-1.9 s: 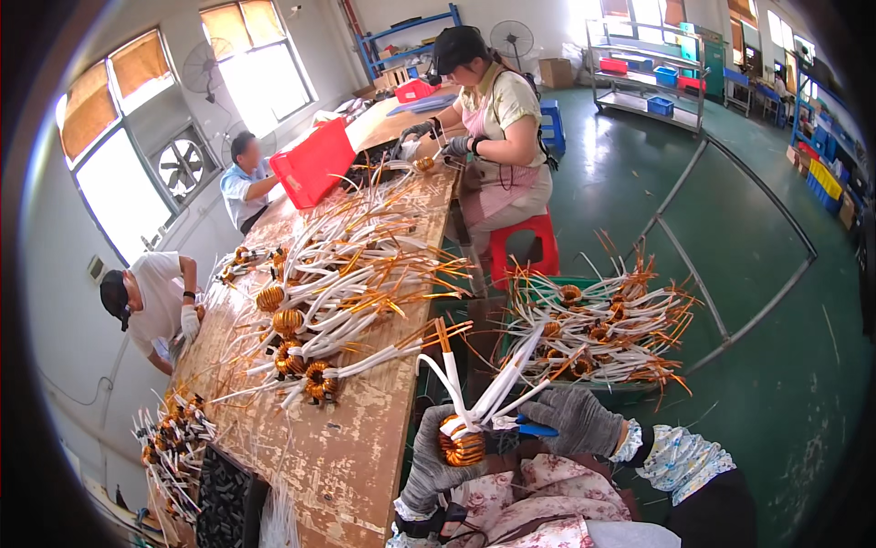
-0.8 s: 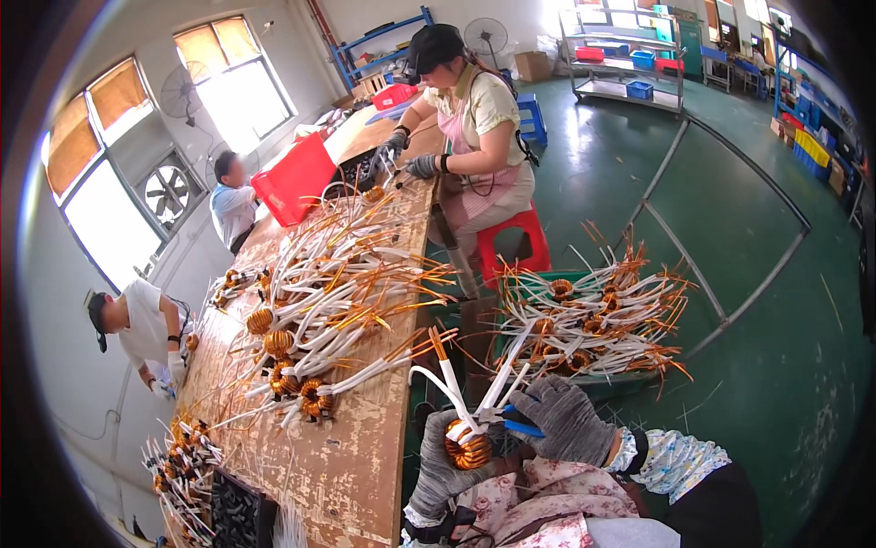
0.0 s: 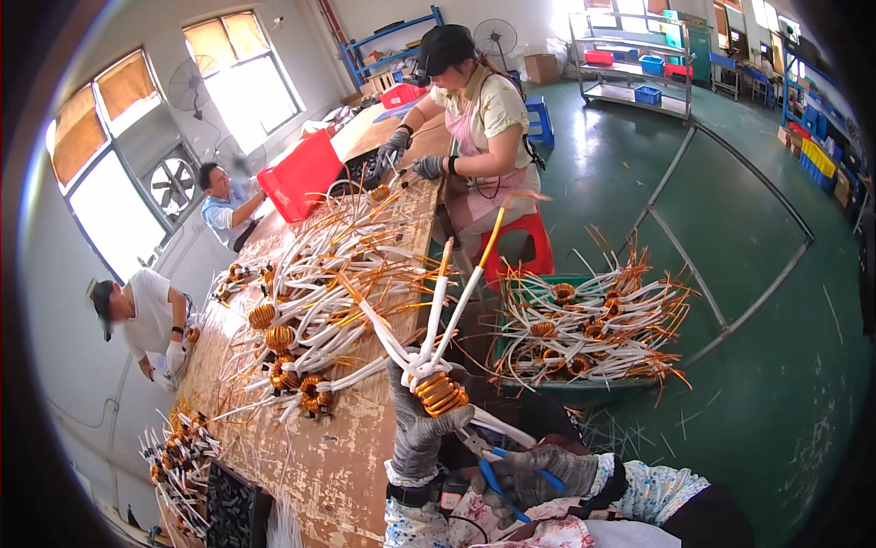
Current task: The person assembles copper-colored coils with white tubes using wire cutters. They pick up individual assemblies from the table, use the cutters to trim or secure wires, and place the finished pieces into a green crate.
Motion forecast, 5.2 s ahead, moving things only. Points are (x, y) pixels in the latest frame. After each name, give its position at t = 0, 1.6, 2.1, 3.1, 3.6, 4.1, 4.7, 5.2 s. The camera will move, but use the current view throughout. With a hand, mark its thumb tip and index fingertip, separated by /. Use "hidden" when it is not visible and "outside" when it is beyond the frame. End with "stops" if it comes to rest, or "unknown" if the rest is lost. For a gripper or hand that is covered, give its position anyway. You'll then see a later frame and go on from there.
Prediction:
blue-handled wire cutters: (495, 463) (593, 373) (681, 332) (586, 382) (575, 358) (562, 351) (552, 346) (619, 301)
copper coil with white tubes: (439, 392) (548, 457) (558, 431) (286, 270) stops
left hand: (479, 409)/(426, 346) (557, 497)/(563, 406) (558, 456)/(572, 389) (509, 414)/(512, 397) (489, 452)/(493, 444) (486, 454)/(489, 444) stops
right hand: (522, 449)/(482, 473) (562, 418)/(550, 378) (632, 366)/(652, 303) (587, 358)/(582, 364) (573, 362)/(577, 349) (571, 352)/(566, 340) (561, 350)/(553, 332) (604, 298)/(606, 297)

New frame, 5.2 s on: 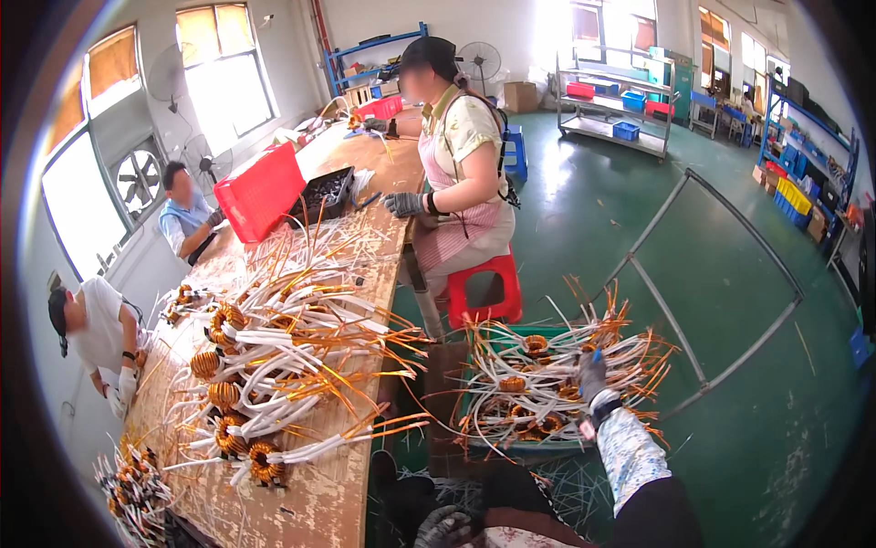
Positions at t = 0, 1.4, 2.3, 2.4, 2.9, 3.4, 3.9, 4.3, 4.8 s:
blue-handled wire cutters: (597, 356) (475, 529) (477, 516) (474, 516) (492, 514) outside outside (491, 540) (539, 493)
copper coil with white tubes: (571, 390) (431, 535) (439, 534) (442, 533) (452, 539) (422, 503) (428, 503) (433, 504) (212, 343)
left hand: (449, 525)/(453, 509) outside/(408, 507) (431, 518)/(440, 528) (410, 510)/(432, 529) outside/(460, 525) (461, 524)/(406, 489) (468, 530)/(406, 477) (374, 465)/(413, 495) (228, 357)/(222, 340)
right hand: (581, 353)/(583, 351) (480, 533)/(475, 505) (501, 518)/(485, 488) (487, 533)/(479, 490) (508, 518)/(495, 499) (503, 546)/outside (503, 534)/outside outside (536, 504)/(530, 507)

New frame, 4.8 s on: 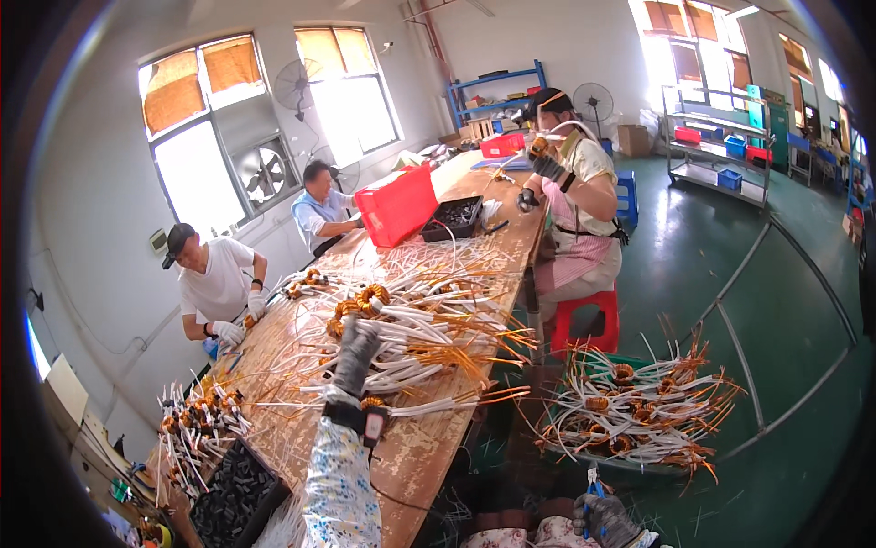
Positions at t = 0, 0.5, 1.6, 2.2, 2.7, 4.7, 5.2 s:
blue-handled wire cutters: (594, 488) (612, 485) (619, 433) (619, 396) (723, 419) (633, 466) (563, 482)
copper coil with white tubes: (350, 311) (377, 318) stops
copper coil with white tubes: hidden hidden hidden hidden (567, 505) (528, 456) (511, 479)
left hand: (368, 322)/(363, 310) (407, 340)/(401, 315) (468, 494)/(477, 475) (480, 497)/(485, 481) (551, 463)/(580, 453) (551, 477)/(542, 436) (526, 478)/(515, 443)
right hand: (588, 496)/(582, 501) (604, 484)/(596, 490) (613, 440)/(629, 429) (598, 409)/(611, 403) (693, 483)/(690, 446) (616, 470)/(608, 469) (560, 495)/(575, 464)

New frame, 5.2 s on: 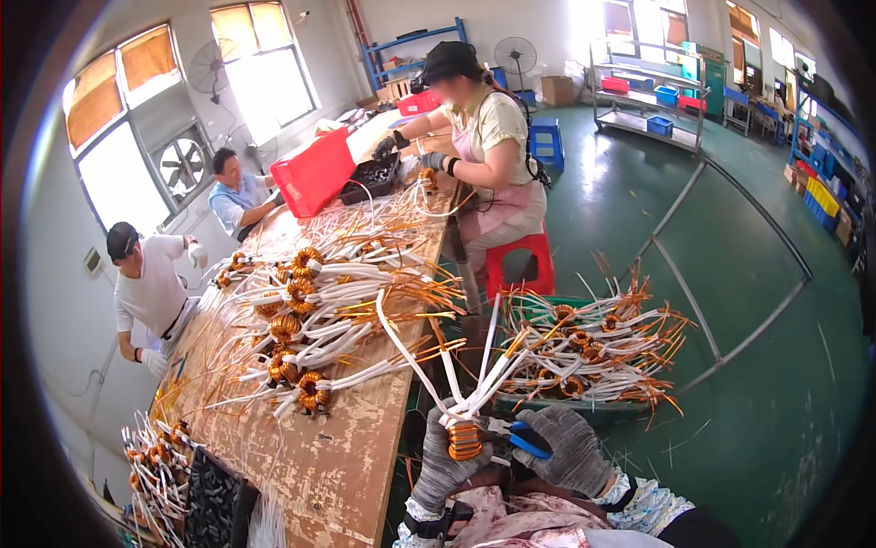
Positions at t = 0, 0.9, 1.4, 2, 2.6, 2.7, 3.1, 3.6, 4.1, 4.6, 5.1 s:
blue-handled wire cutters: (517, 434) (535, 436) (532, 424) (552, 431) (504, 466) (505, 464) (498, 467) (508, 462) (525, 439) (597, 426) (512, 469)
copper coil with white tubes: (464, 438) (483, 453) (487, 448) (451, 425) (436, 405) (439, 403) (441, 409) (448, 413) (439, 434) (368, 426) (345, 436)
left hand: (479, 436)/(460, 400) (468, 425)/(492, 424) (499, 442)/(485, 417) (467, 430)/(457, 398) (459, 419)/(435, 381) (463, 418)/(438, 382) (468, 422)/(442, 388) (472, 422)/(441, 392) (430, 463)/(427, 384) (372, 453)/(351, 392) (339, 437)/(332, 415)
right hand: (518, 448)/(526, 414) (543, 449)/(538, 416) (546, 433)/(552, 392) (551, 450)/(531, 450) (514, 467)/(482, 476) (513, 468)/(482, 477) (509, 460)/(478, 474) (506, 478)/(498, 482) (524, 454)/(512, 450) (567, 417)/(568, 404) (495, 466)/(493, 454)

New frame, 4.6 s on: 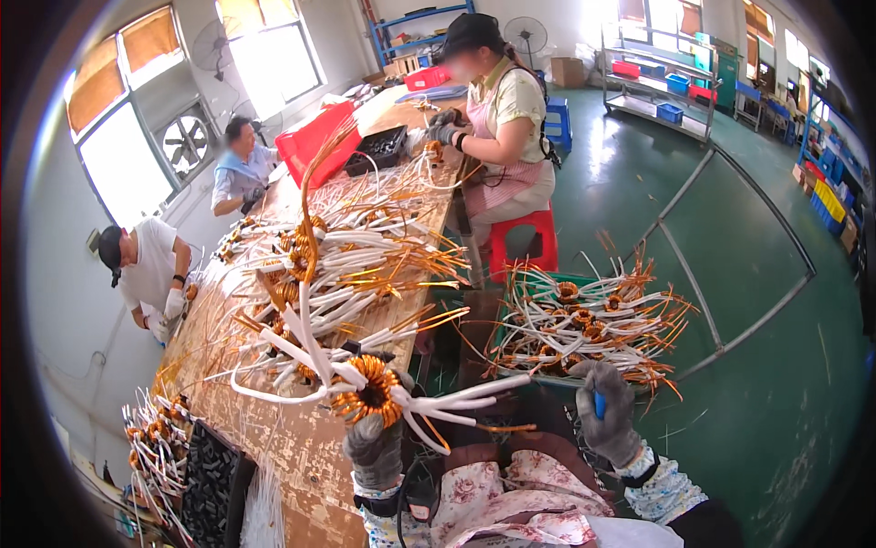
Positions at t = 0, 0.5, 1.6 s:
blue-handled wire cutters: (600, 401) (511, 443) (558, 413)
copper coil with white tubes: (367, 392) (343, 403) (255, 318)
left hand: (370, 420)/(351, 357) (337, 403)/(331, 381) (309, 304)/(278, 287)
right hand: (569, 390)/(572, 376) (495, 439)/(493, 426) (538, 418)/(542, 409)

